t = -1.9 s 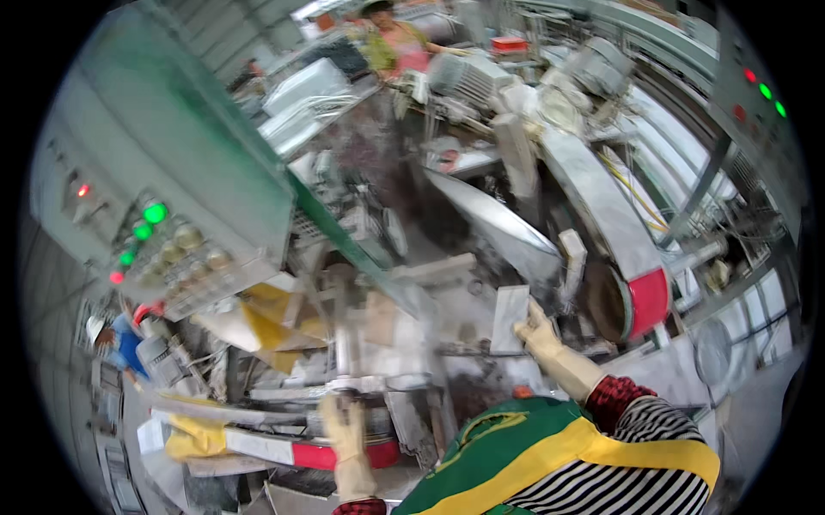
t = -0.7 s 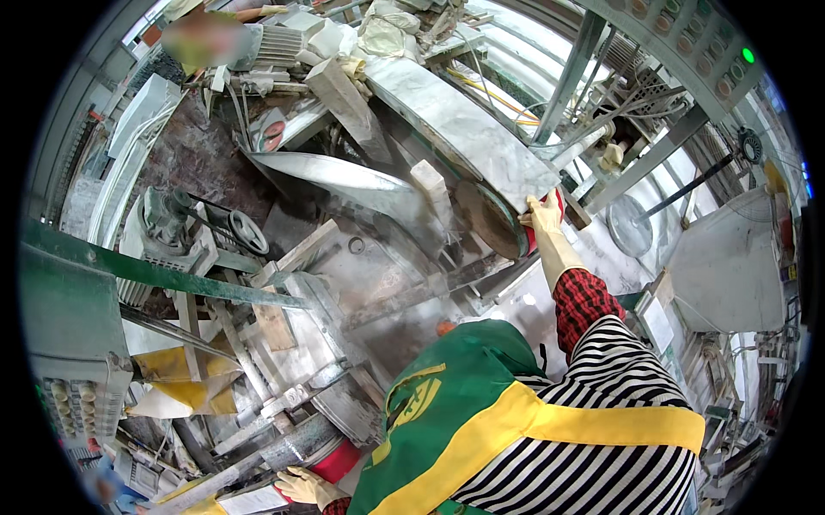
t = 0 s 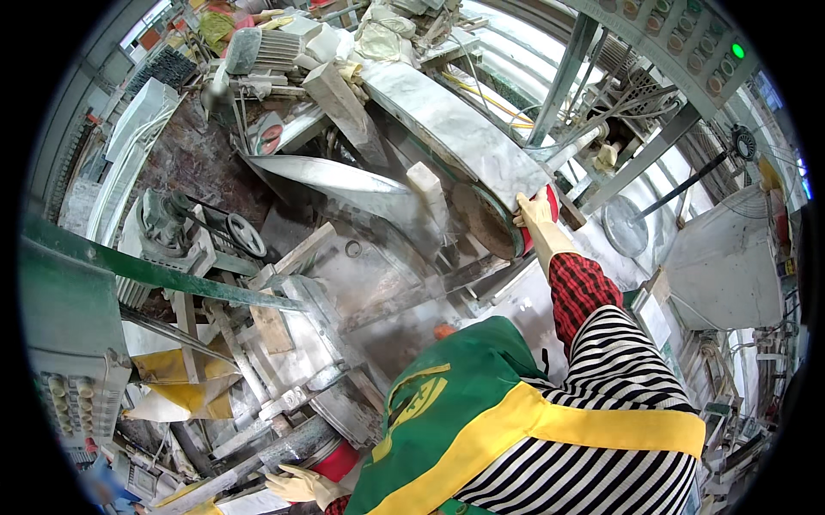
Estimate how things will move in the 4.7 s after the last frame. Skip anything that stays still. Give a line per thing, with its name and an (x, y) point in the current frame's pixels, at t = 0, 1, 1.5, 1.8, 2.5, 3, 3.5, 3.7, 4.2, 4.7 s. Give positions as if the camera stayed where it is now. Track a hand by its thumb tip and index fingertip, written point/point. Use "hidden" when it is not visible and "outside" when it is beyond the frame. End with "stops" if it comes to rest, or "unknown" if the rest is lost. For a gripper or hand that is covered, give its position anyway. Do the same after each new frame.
white marble tile: hidden hidden hidden hidden hidden (276, 496) (277, 490) (289, 489) (282, 395) (315, 359)
left hand: (277, 466)/(266, 474) (271, 468)/(266, 478) (272, 467)/(266, 476) (274, 467)/(268, 476) (280, 473)/(275, 488) (276, 475)/(271, 489) (278, 473)/(270, 489) (300, 467)/(285, 485) (302, 403)/(272, 399) (309, 361)/(293, 345)
right hand: (519, 196)/(547, 185) (448, 278)/(443, 268) (426, 308)/(418, 297) (429, 308)/(421, 298) (441, 310)/(429, 303) (460, 310)/(449, 301) (464, 308)/(456, 300) (449, 315)/(438, 307) (314, 376)/(307, 360) (331, 353)/(318, 316)

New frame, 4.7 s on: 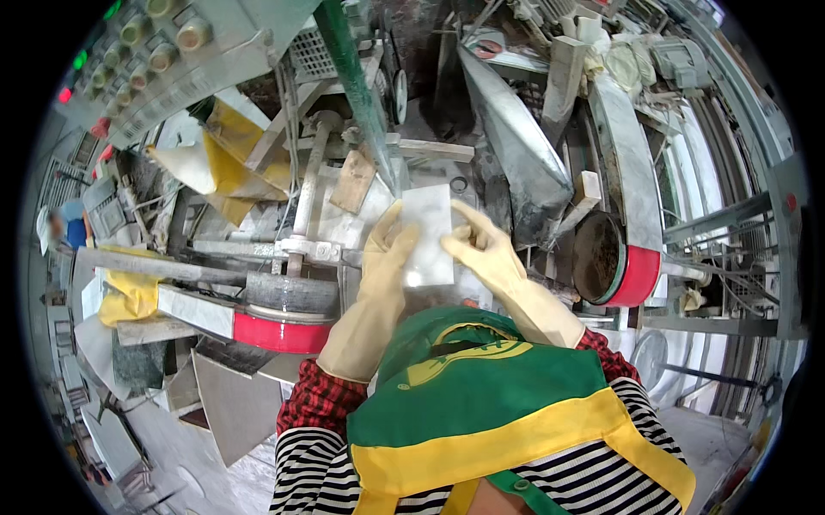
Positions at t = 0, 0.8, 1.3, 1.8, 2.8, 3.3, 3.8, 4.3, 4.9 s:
white marble tile: (427, 234) (463, 242) (509, 237) (639, 257) (639, 247) hidden hidden hidden hidden
white marble tile: hidden hidden hidden hidden (228, 326) (256, 323) (360, 286) (563, 247) (639, 271)
left hand: (419, 232)/(403, 207) (447, 244)/(432, 200) (467, 287)/(459, 237) (255, 309)/(230, 307) (243, 305)/(217, 314) (285, 317)/(255, 319) (382, 294)/(342, 267) (245, 297)/(228, 291) (244, 302)/(227, 300)
right hand: (445, 242)/(451, 204) (477, 257)/(475, 218) (522, 248)/(522, 223) (631, 262)/(646, 259) (594, 256)/(610, 249) (520, 290)/(519, 276) (389, 279)/(378, 263) (559, 256)/(573, 234) (635, 277)/(647, 275)

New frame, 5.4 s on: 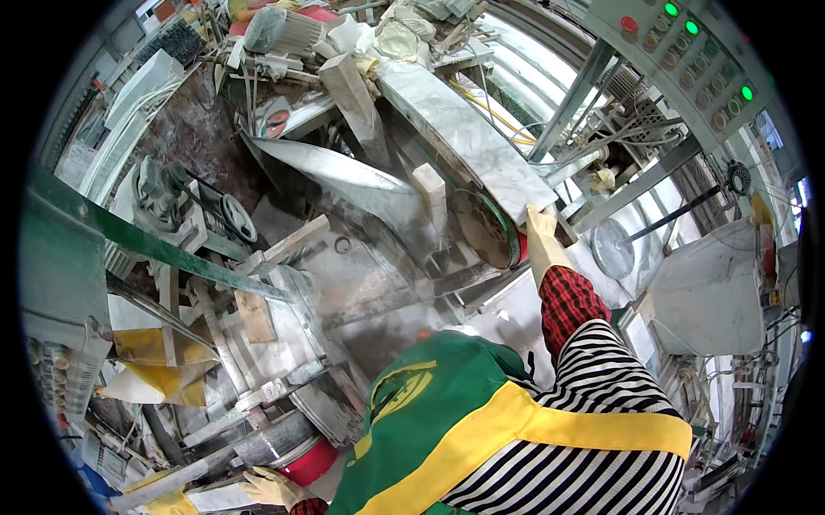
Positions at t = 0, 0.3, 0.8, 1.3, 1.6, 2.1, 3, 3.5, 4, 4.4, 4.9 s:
white marble tile: hidden hidden hidden hidden hidden hidden hidden hidden (260, 481) (269, 476) (367, 289)
left hand: (253, 467)/(241, 472) (255, 467)/(243, 471) (239, 468)/(224, 478) (248, 469)/(238, 481) (247, 470)/(238, 481) (250, 470)/(241, 480) (260, 465)/(247, 476) (263, 464)/(250, 477) (269, 467)/(250, 481) (276, 464)/(258, 471) (393, 315)/(359, 281)
right hand: (531, 204)/(544, 197) (526, 205)/(541, 203) (534, 214)/(547, 200) (455, 296)/(452, 281) (413, 316)/(404, 301) (445, 321)/(439, 308) (442, 327)/(431, 314) (440, 329)/(431, 315) (439, 339)/(433, 325) (417, 326)/(409, 315) (379, 305)/(367, 288)

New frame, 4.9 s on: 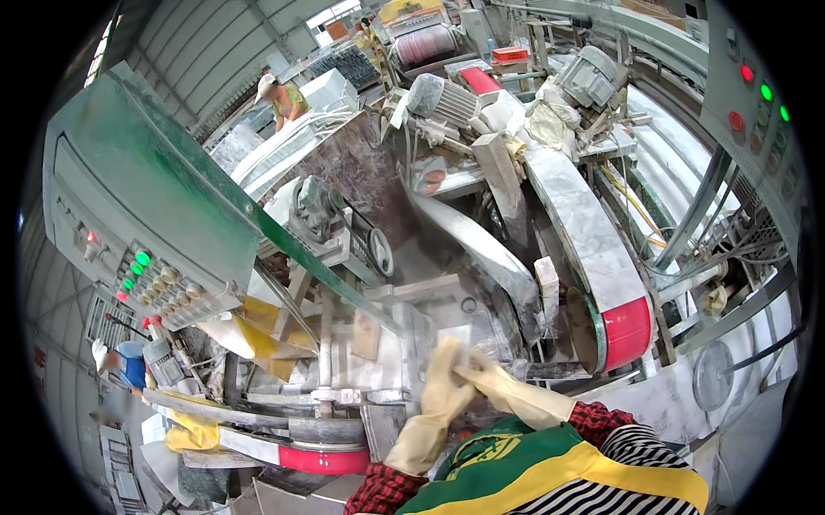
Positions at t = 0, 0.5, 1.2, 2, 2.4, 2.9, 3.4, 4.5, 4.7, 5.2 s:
white marble tile: (454, 350) (603, 321) (629, 313) (624, 312) (621, 303) (621, 307) hidden hidden hidden hidden
white marble tile: hidden hidden hidden hidden hidden hidden (296, 455) (363, 405) (431, 362) (614, 330)
left hand: (469, 378)/(452, 342) (338, 422)/(315, 409) (329, 449)/(298, 442) (346, 458)/(308, 445) (355, 458)/(318, 447) (324, 443)/(294, 441) (301, 442)/(279, 447) (381, 419)/(356, 399) (454, 399)/(429, 363) (315, 431)/(293, 430)
right hand: (461, 367)/(459, 350) (601, 332)/(618, 308) (619, 318)/(643, 310) (618, 330)/(636, 304) (601, 319)/(616, 289) (581, 337)/(590, 309) (558, 404)/(561, 393) (487, 388)/(485, 378) (441, 382)/(444, 357) (602, 345)/(627, 321)

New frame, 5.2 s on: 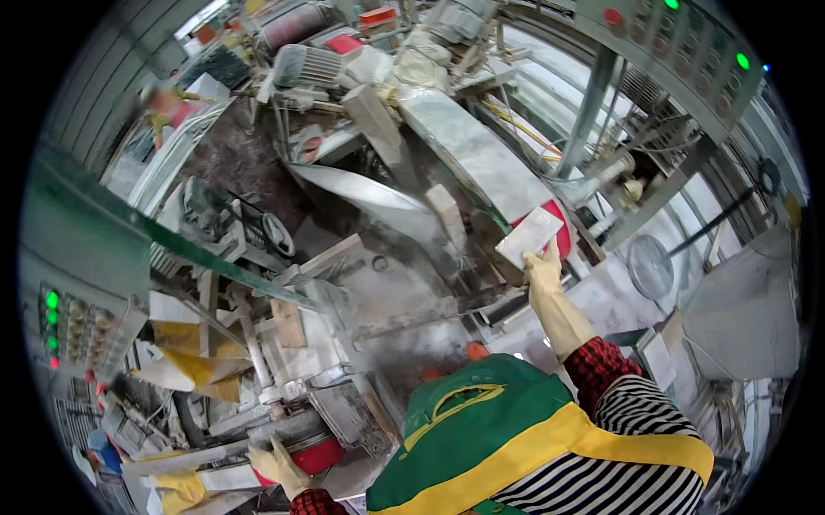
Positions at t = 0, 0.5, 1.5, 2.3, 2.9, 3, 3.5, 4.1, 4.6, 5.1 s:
white marble tile: (530, 237) (542, 223) (540, 221) (533, 213) hidden hidden hidden hidden hidden hidden
left hand: (277, 435)/(258, 443) (291, 449)/(266, 453) (302, 447)/(273, 451) (297, 449)/(270, 458) (307, 449)/(276, 461) (307, 449)/(277, 460) (312, 448)/(279, 459) (318, 447)/(284, 459) (288, 452)/(264, 467) (276, 448)/(259, 463)
right hand: (522, 254)/(541, 226) (529, 232)/(554, 215) (529, 230)/(559, 223) (517, 239)/(521, 206) (514, 235)/(516, 202) (514, 234)/(516, 202) (513, 230)/(516, 200) (510, 217)/(510, 197) (511, 220)/(512, 191) (517, 226)/(534, 203)

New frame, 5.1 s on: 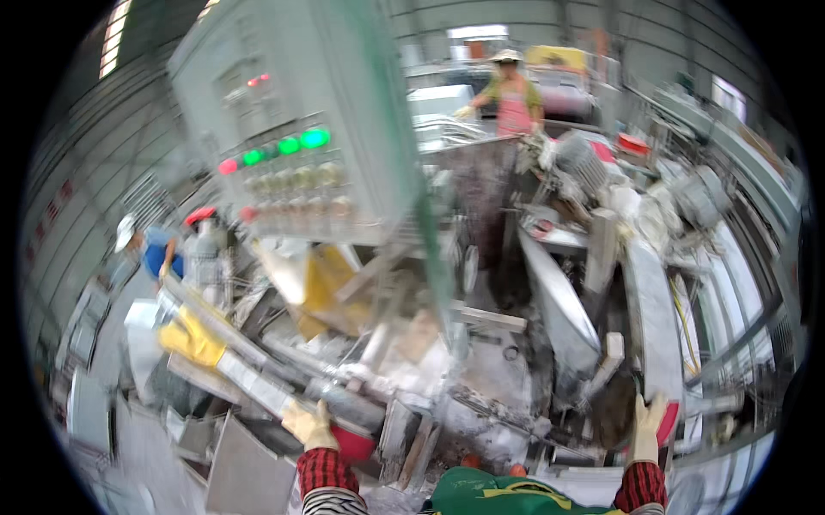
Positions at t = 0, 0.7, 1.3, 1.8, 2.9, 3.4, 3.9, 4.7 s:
white marble tile: (300, 411) (403, 410) (595, 383) (662, 421) (665, 408) (659, 403) hidden hidden
white marble tile: hidden hidden hidden hidden hidden hidden (290, 406) (351, 425)
left hand: (323, 405)/(295, 399) (417, 421)/(400, 397) (437, 424)/(436, 394) (342, 420)/(329, 409) unknown
right hand: (641, 402)/(664, 393) (513, 412)/(511, 400) (601, 393)/(605, 381) (650, 431)/(651, 429) (656, 402)/(663, 410) (652, 427)/(666, 428) (585, 466)/(592, 455) (545, 456)/(544, 450)

